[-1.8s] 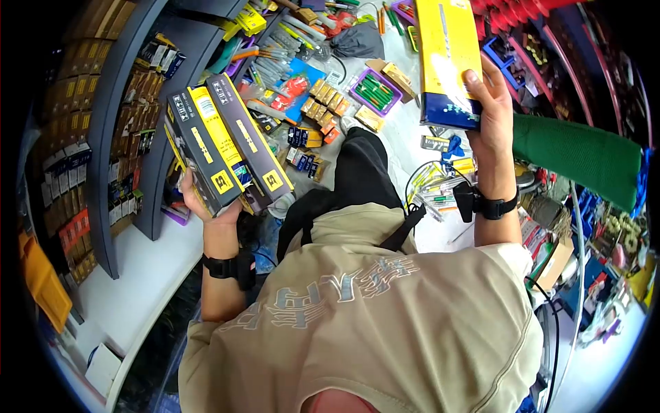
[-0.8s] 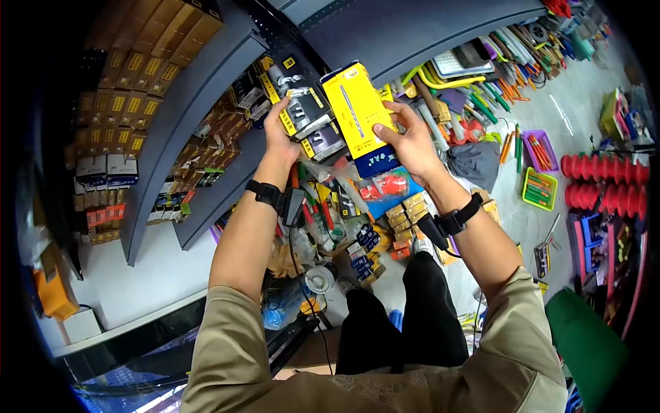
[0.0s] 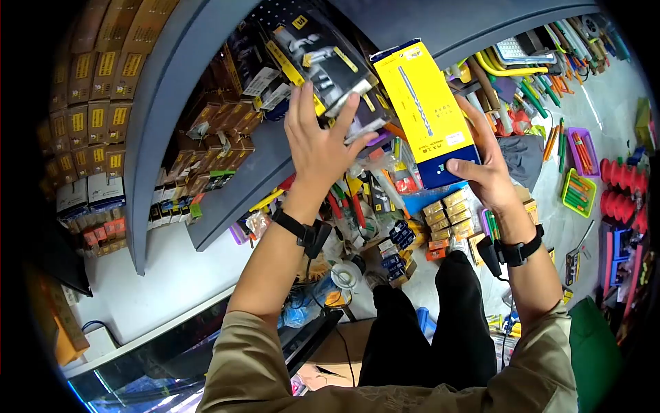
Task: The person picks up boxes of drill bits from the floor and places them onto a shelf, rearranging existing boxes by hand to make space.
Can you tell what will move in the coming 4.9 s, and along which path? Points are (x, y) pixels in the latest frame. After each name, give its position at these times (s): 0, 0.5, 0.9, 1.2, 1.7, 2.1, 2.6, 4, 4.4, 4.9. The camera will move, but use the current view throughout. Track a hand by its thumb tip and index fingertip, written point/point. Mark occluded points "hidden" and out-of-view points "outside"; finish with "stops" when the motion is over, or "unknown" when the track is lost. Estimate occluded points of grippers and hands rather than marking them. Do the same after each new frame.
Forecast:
stack of black and yellow drill bit boxes: (325, 67) (282, 63) (282, 63) (282, 63) (282, 63) (282, 63) (285, 43) (299, 50) (283, 52) (299, 45)
yellow and blue drill bit box: (426, 114) (387, 27) (280, 33) (273, 48) (401, 17) (424, 30) stops
left hand: (372, 130)/(360, 91) (329, 110)/(313, 74) (309, 122)/(281, 99) (312, 126)/(289, 102) (314, 122)/(283, 92) (299, 125)/(284, 110) (299, 125)/(283, 108) (315, 139)/(301, 113) (306, 129)/(292, 106) (303, 124)/(290, 103)
right hand: (446, 161)/(453, 100) (423, 42)/(410, 6) outside (283, 73)/(305, 8) (403, 23)/(433, 1) (316, 104)/(318, 67) (304, 94)/(304, 44) (234, 83)/(226, 61) (265, 55)/(292, 27) (300, 58)/(322, 23)

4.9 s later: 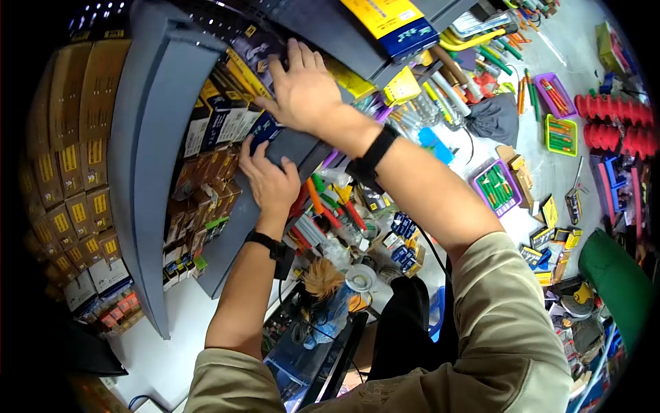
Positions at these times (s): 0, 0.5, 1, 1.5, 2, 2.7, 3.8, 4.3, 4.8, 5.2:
stack of black and yellow drill bit boxes: (258, 77) (244, 124) stops
yellow and blue drill bit box: (388, 19) (339, 28) (246, 77) (263, 99) stops
yellow and blue drill bit box: (264, 128) (264, 128) (264, 128) (262, 129) (258, 133) (260, 132) (262, 131) (263, 135) (259, 131) (283, 150)
left hand: (282, 155)/(264, 138) (282, 155)/(264, 139) (282, 155)/(263, 140) (283, 154)/(257, 146) (279, 152)/(246, 146) (260, 147)/(243, 143) (269, 148)/(248, 146) (273, 145)/(246, 151) (257, 141)/(250, 147) (269, 163)/(269, 165)
right hand: (262, 91)/(274, 48) (350, 58)/(350, 25) (256, 85)/(261, 63) (261, 154)/(283, 121) (252, 136)/(268, 124) (262, 148)/(270, 124) (258, 135)/(275, 121) (257, 156)/(281, 122) (251, 154)/(279, 124) (283, 180)/(305, 151)

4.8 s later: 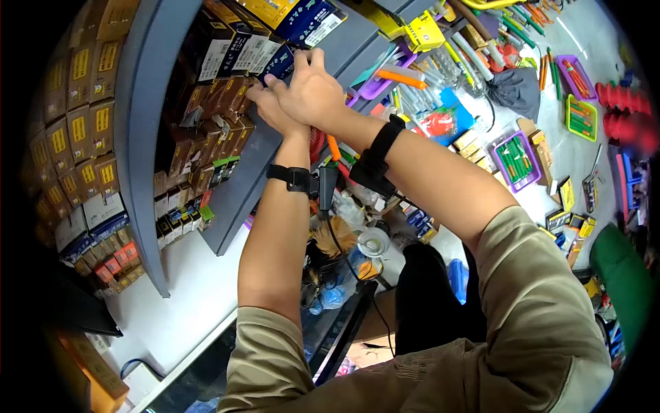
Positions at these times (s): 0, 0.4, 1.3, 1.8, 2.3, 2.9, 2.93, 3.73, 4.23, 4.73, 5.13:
yellow and blue drill bit box: (278, 65) (303, 81) (309, 77) (293, 66) (368, 137) outside outside hidden hidden hidden hidden
left hand: (275, 70)/(268, 80) (287, 91)/(287, 96) (297, 86)/(278, 91) (269, 61)/(272, 77) (285, 69)/(287, 85) (304, 62)/(281, 66) (304, 63)/(281, 66) unknown
right hand: (269, 76)/(300, 53) (302, 99)/(327, 77) (299, 88)/(334, 71) (287, 52)/(319, 47) (407, 146)/(409, 122) (312, 30)/outside (310, 35)/outside unknown

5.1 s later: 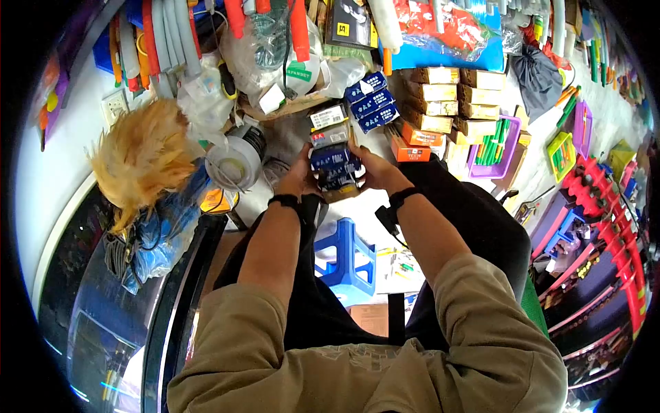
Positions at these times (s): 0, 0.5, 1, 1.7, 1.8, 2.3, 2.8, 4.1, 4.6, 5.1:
stack of yellow and blue drill bit boxes: (335, 168) (337, 172) (335, 213) hidden hidden hidden hidden hidden hidden hidden
left hand: (311, 138)/(327, 154) (319, 137)/(341, 146) (316, 195)/(337, 198) unknown
right hand: (351, 135)/(349, 146) (340, 130)/(345, 145) (338, 194)/(342, 183) unknown

